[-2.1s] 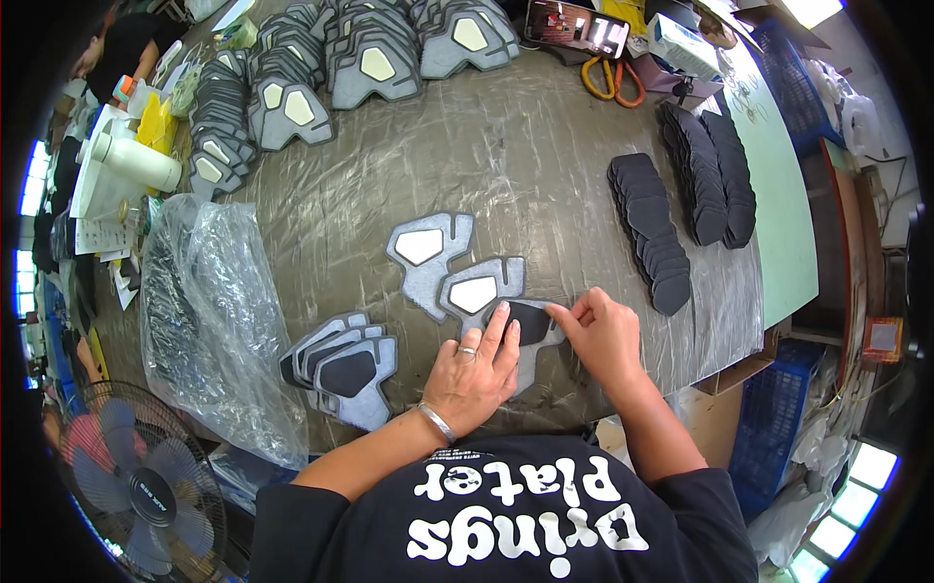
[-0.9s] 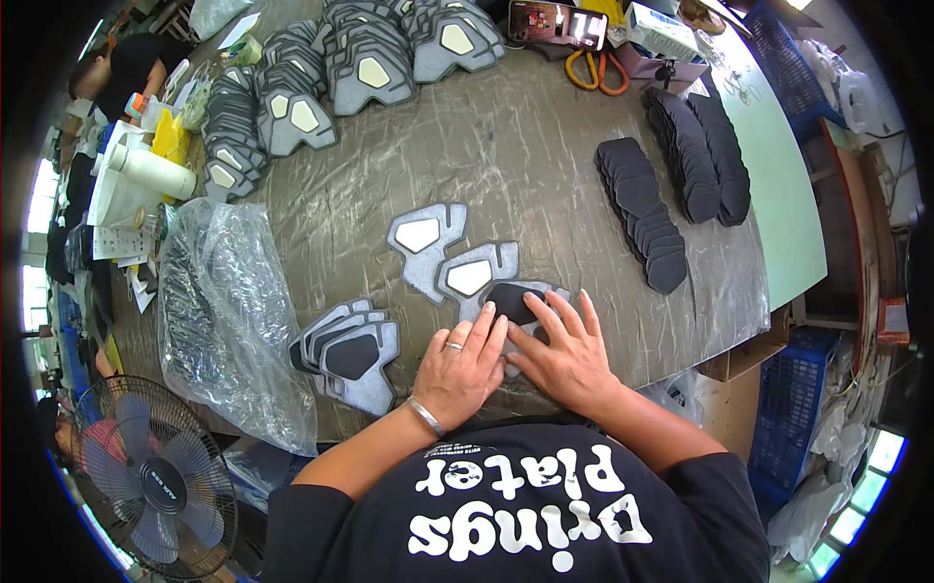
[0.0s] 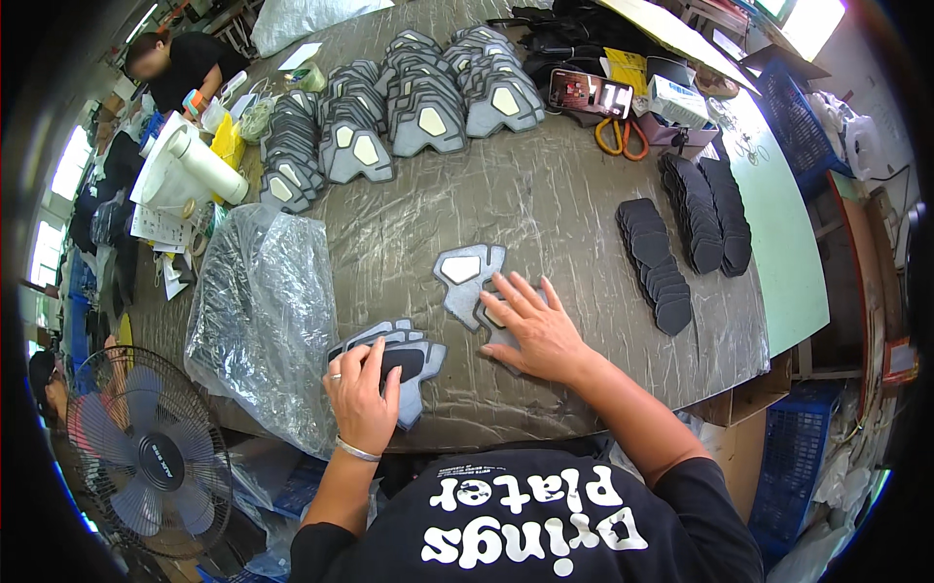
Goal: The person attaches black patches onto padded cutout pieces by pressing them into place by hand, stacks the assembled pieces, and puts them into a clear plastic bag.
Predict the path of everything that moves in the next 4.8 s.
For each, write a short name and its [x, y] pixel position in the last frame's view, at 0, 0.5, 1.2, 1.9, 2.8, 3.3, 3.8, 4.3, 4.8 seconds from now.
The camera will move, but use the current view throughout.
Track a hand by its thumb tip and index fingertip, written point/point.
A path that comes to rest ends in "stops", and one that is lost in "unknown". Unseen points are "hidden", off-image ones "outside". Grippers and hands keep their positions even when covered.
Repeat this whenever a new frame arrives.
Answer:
gray padded cutout piece: [499, 324] [540, 338] [555, 342] stops
gray padded cutout piece: [466, 280] [467, 280] [499, 304] stops
black patch: hidden hidden [646, 253] [553, 330] [551, 344] stops
left hand: [399, 374]/[388, 342] [491, 289]/[469, 253] [525, 333]/[504, 290] [536, 350]/[534, 352] [533, 385]/[535, 359] [530, 382]/[538, 344] [531, 378]/[544, 337] [530, 376]/[544, 338] [521, 389]/[534, 355]
right hand: [491, 349]/[491, 293] [568, 325]/[582, 283] [640, 246]/[646, 251] [547, 381]/[554, 363] [566, 334]/[574, 349] [565, 335]/[578, 352] [550, 371]/[547, 334] [557, 400]/[558, 350] [550, 400]/[547, 358]

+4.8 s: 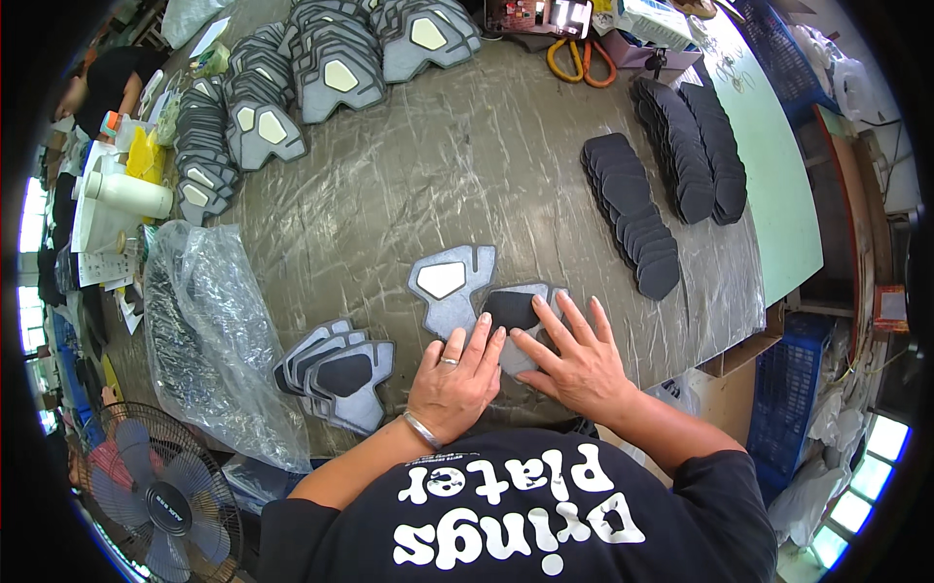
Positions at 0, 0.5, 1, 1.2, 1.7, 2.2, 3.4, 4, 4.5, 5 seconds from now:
gray padded cutout piece: [518, 324] [517, 327] [482, 378] [479, 385] [351, 369] [359, 375] stops
gray padded cutout piece: [448, 287] [448, 287] [448, 287] [448, 287] [449, 287] [527, 315] stops
black patch: [512, 309] [514, 303] [484, 362] [485, 370] [342, 362] [353, 367] stops
black patch: hidden hidden hidden hidden hidden [623, 207] [573, 289] [547, 305] [532, 300] [533, 300]
left hand: [490, 369]/[500, 332] [495, 361]/[497, 323] [464, 368]/[452, 332] [463, 372]/[451, 338] [347, 381]/[310, 367] [518, 335]/[517, 286] [548, 289]/[548, 286] [509, 338]/[505, 306] [510, 348]/[511, 316] [507, 343]/[518, 306]
right hand: [523, 378]/[514, 334] [540, 322]/[541, 277] [491, 383]/[504, 332] [489, 380]/[498, 345] [442, 308]/[427, 251] [595, 216]/[613, 201] [550, 329]/[562, 311] [565, 317]/[571, 330] [553, 307]/[561, 322] [552, 308]/[559, 323]

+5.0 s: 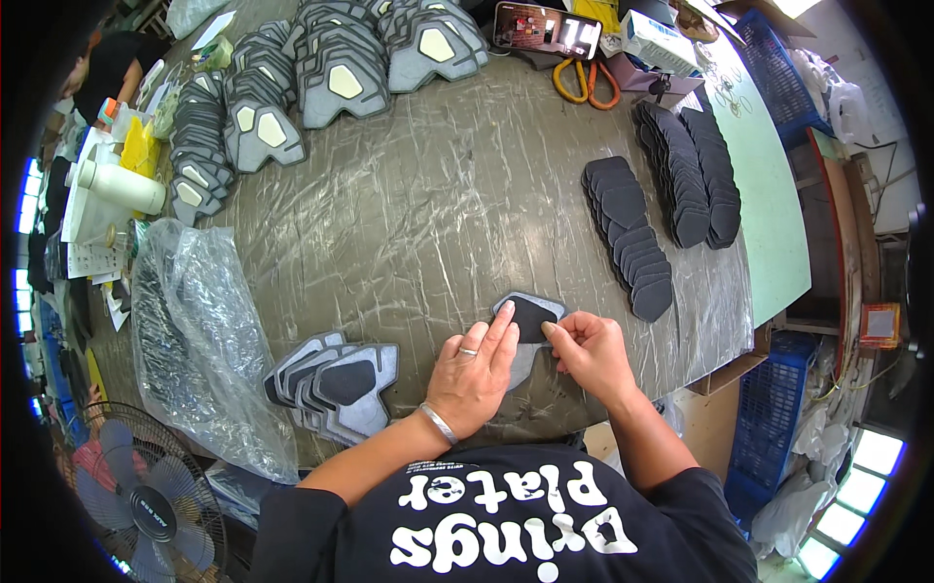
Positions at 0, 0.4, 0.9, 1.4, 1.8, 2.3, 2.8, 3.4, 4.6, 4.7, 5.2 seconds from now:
gray padded cutout piece: [524, 334] [524, 334] [524, 334] [524, 334] [524, 334] [524, 329] [424, 400] hidden hidden hidden hidden
black patch: [528, 319] [528, 316] [521, 314] [521, 314] [521, 314] [523, 311] [430, 381] hidden hidden hidden hidden
stack of gray pieces with black patches: [331, 385] [331, 385] [331, 385] [331, 385] [331, 385] [331, 385] [331, 385] [336, 377] [404, 414] [389, 386] [265, 394]
clear plastic bag: [204, 345] [204, 345] [204, 345] [204, 345] [204, 345] [204, 345] [204, 345] [204, 345] [204, 345] [204, 345] [175, 354]
left hand: [501, 360]/[513, 325] [504, 355]/[521, 318] [499, 356]/[511, 315] [495, 363]/[502, 328] [496, 360]/[503, 323] [502, 355]/[503, 317] [327, 416]/[296, 404] [388, 395]/[300, 356] [423, 422]/[344, 368] [380, 424]/[306, 377] [199, 430]/[192, 421]
right hand: [546, 327]/[552, 342] [542, 333]/[555, 321] [522, 368]/[524, 316] [523, 378]/[523, 335] [525, 368]/[521, 330] [540, 340]/[554, 295] [451, 382]/[445, 358] [391, 396]/[319, 323] [447, 423]/[390, 389] [436, 394]/[399, 340] [276, 397]/[258, 324]

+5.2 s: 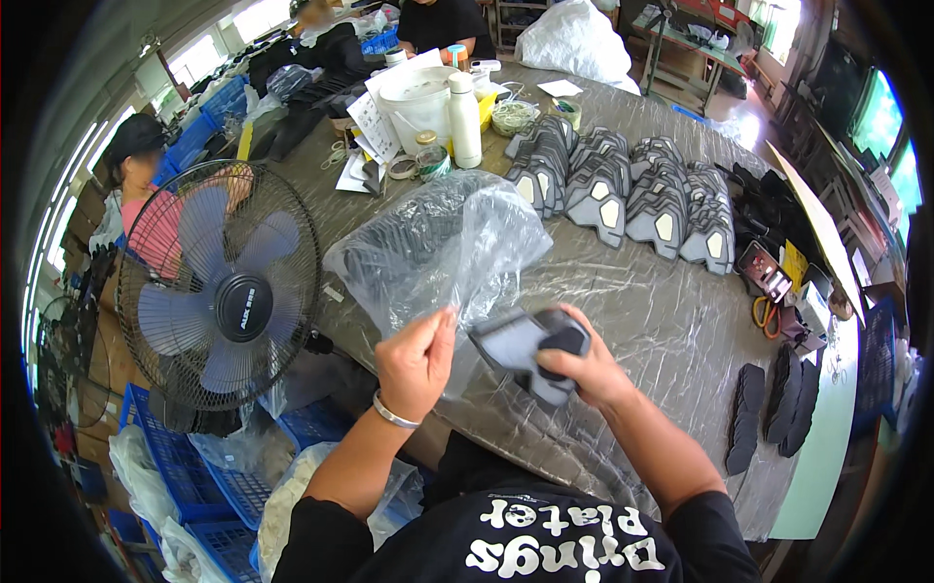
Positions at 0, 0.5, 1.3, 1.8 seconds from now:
stack of gray pieces with black patches: [531, 350] [406, 276] [393, 284] [369, 274]
clear plastic bag: [441, 262] [427, 248] [447, 275] [443, 277]
left hand: [452, 321]/[452, 311] [490, 306]/[487, 282] [463, 379]/[462, 365] [468, 390]/[475, 388]
right hand: [539, 358]/[545, 310] [405, 274]/[428, 243] [398, 282]/[407, 279] [366, 303]/[388, 240]

